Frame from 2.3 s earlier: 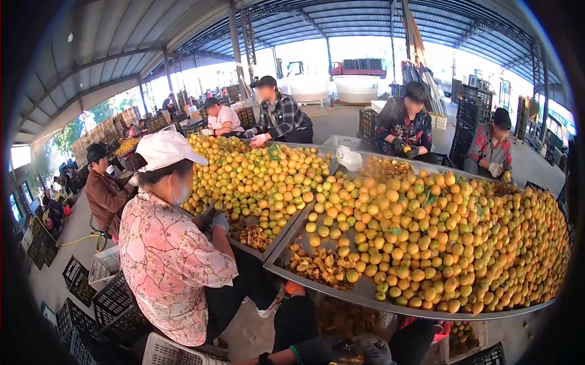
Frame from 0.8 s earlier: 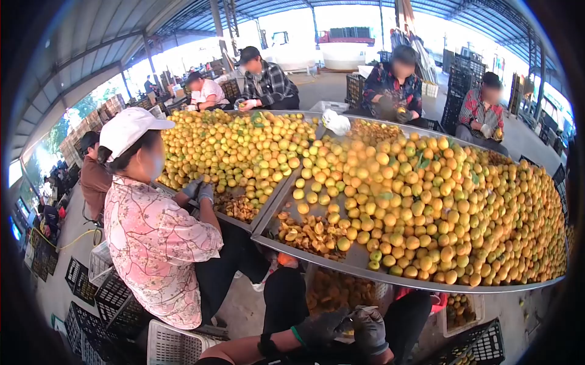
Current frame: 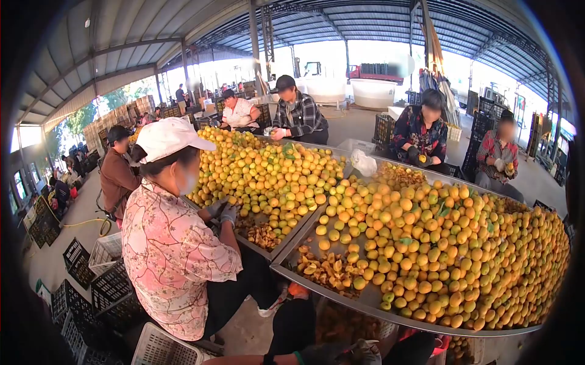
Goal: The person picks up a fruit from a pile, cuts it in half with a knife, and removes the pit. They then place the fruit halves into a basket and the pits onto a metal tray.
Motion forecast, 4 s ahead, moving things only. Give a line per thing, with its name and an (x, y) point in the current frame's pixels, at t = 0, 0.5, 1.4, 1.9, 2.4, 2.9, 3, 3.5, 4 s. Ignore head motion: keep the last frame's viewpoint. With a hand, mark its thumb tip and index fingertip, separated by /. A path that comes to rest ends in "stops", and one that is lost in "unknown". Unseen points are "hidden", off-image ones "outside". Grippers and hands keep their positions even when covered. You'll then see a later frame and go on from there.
red-handled curved knife: (352, 347) (356, 343) (357, 349) (360, 350) (362, 351) (363, 352) (363, 353) (362, 349) (353, 350)
yellow-green apricot: hidden hidden (361, 356) (364, 356) (368, 355) (371, 354) (370, 354) (369, 352) (385, 344)
left hand: (347, 362)/(354, 345) (343, 358)/(353, 346) (352, 356)/(351, 345) (351, 359)/(357, 342) (359, 362)/(357, 347) (356, 363)/(362, 349) (357, 363)/(363, 350) (354, 355)/(354, 347) (350, 361)/(352, 344)
right hand: (357, 352)/(354, 348) (356, 348)/(357, 342) (358, 354)/(365, 347) (376, 347)/(369, 345) (382, 346)/(375, 343) (387, 344)/(378, 343) (380, 344)/(370, 344) (379, 342)/(372, 339) (392, 349)/(389, 335)

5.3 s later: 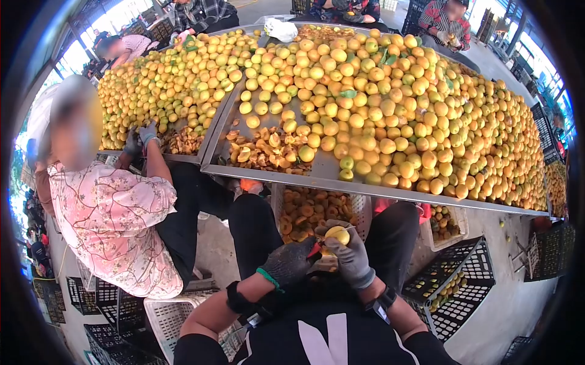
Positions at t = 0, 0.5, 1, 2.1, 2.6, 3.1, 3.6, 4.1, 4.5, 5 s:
red-handled curved knife: (318, 245) (321, 246) (322, 245) (323, 255) (325, 254) (321, 253) (320, 240) (314, 222) (303, 226) (316, 241)
yellow-green apricot: (336, 237) (339, 236) (337, 238) (336, 246) (337, 244) (335, 245) (335, 238) (346, 247) (343, 240) (331, 236)
left hand: (317, 258)/(311, 249) (317, 255)/(312, 240) (312, 254)/(312, 240) (323, 263)/(328, 227) (326, 263)/(330, 228) (323, 259)/(333, 229) (326, 248)/(330, 225) (329, 239)/(326, 209) (316, 240)/(314, 219) (333, 255)/(327, 217)
right hand: (332, 238)/(327, 227) (333, 239)/(329, 224) (336, 237)/(328, 223) (331, 249)/(328, 240) (333, 247)/(333, 234) (327, 251)/(324, 242) (333, 252)/(332, 230) (337, 243)/(334, 237) (350, 225)/(341, 227) (335, 221)/(325, 221)

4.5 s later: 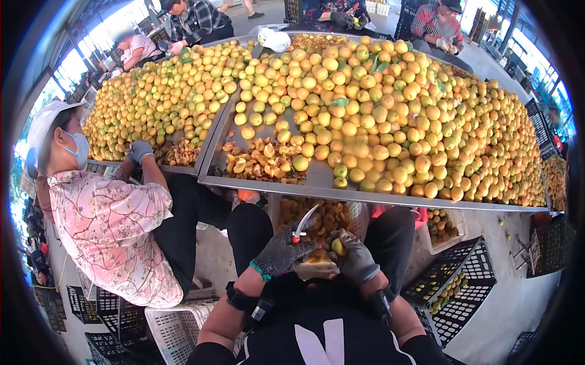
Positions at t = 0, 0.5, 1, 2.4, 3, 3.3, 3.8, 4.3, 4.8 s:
red-handled curved knife: (298, 234) (311, 248) (312, 247) (294, 223) (278, 220) (280, 225) (272, 227) (277, 231) (277, 228)
yellow-green apricot: (338, 246) (325, 243) (330, 246) (313, 283) (328, 261) stops
left hand: (311, 247)/(309, 226) (327, 261)/(321, 224) (329, 259)/(328, 231) (306, 232)/(321, 221) (298, 212)/(302, 205) (301, 217)/(303, 209) (290, 216)/(292, 208) (296, 222)/(296, 216) (304, 221)/(304, 212)
right hand: (344, 232)/(335, 234) (329, 228)/(319, 229) (329, 242)/(320, 236) (308, 273)/(297, 274) (326, 268)/(322, 253) (330, 265)/(325, 250) (317, 268)/(316, 253) (316, 273)/(318, 257) (319, 273)/(317, 254)

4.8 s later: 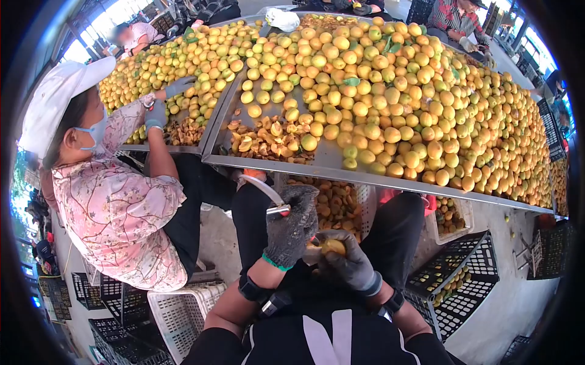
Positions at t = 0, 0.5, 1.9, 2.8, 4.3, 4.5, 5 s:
red-handled curved knife: (282, 209) (280, 217) (295, 205) (298, 219) (341, 242) (333, 236) (328, 252)
yellow-green apricot: (333, 248) (333, 249) (321, 258) (318, 264) hidden hidden hidden
yellow apricot: hidden hidden hidden hidden hidden (359, 225) (357, 238)
left hand: (311, 202)/(311, 192) (308, 208)/(304, 196) (314, 199)/(318, 198) (319, 220)/(321, 216) (334, 263)/(340, 255) (333, 263)/(336, 251) (329, 269)/(321, 250)
right hand: (325, 258)/(324, 238) (325, 257)/(326, 237) (314, 265)/(315, 250) (311, 271)/(305, 258) (356, 233)/(353, 230) (353, 234)/(344, 222) (362, 250)/(350, 220)

